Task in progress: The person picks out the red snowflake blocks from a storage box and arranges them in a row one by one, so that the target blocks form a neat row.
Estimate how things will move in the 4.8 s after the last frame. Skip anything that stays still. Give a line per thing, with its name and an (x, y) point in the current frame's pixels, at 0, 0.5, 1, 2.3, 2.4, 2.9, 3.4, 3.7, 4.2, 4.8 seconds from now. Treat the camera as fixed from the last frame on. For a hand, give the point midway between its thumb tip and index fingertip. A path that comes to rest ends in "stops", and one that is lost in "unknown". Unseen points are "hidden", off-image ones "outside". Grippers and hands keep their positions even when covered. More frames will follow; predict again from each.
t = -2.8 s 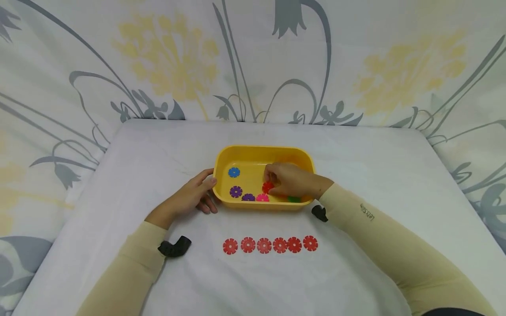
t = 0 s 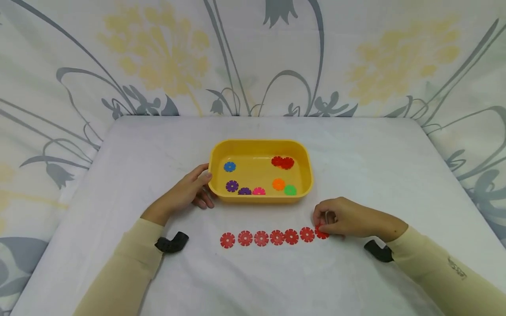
red snowflake block: (277, 162) (277, 162) (277, 162) (275, 170) (275, 170) (274, 172) (273, 169) (287, 172) (330, 203) (336, 227)
right hand: (319, 229) (319, 200) (282, 160) (272, 173) (271, 174) (271, 175) (272, 173) (286, 174) (328, 201) (334, 226)

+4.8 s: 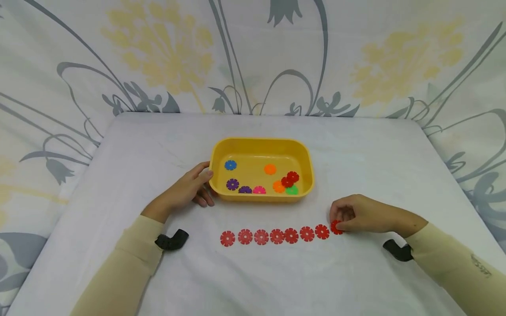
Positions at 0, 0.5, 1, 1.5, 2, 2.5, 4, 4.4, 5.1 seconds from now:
red snowflake block: (293, 176) (293, 176) (293, 176) (293, 176) (293, 176) (284, 179) (274, 169) (289, 161) (347, 201)
right hand: (335, 226) (333, 226) (324, 189) (281, 173) (276, 176) (284, 182) (281, 169) (298, 161) (351, 201)

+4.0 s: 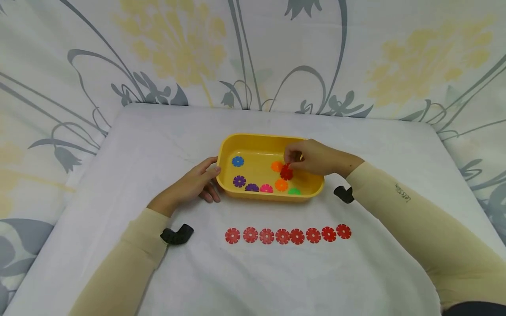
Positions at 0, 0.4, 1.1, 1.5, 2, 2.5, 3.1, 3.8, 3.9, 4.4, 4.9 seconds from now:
red snowflake block: (286, 169) (302, 160) (358, 204) (363, 229) stops
right hand: (290, 168) (308, 160) (363, 204) (365, 225) (360, 227) (352, 210) (294, 169) (286, 178) (286, 178) (285, 178) (282, 175)

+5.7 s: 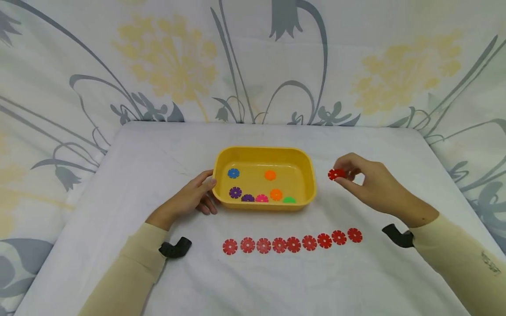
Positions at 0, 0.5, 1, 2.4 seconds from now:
red snowflake block: (336, 175) (377, 216) (371, 229) (369, 233)
right hand: (335, 178) (376, 215) (369, 228) (367, 231)

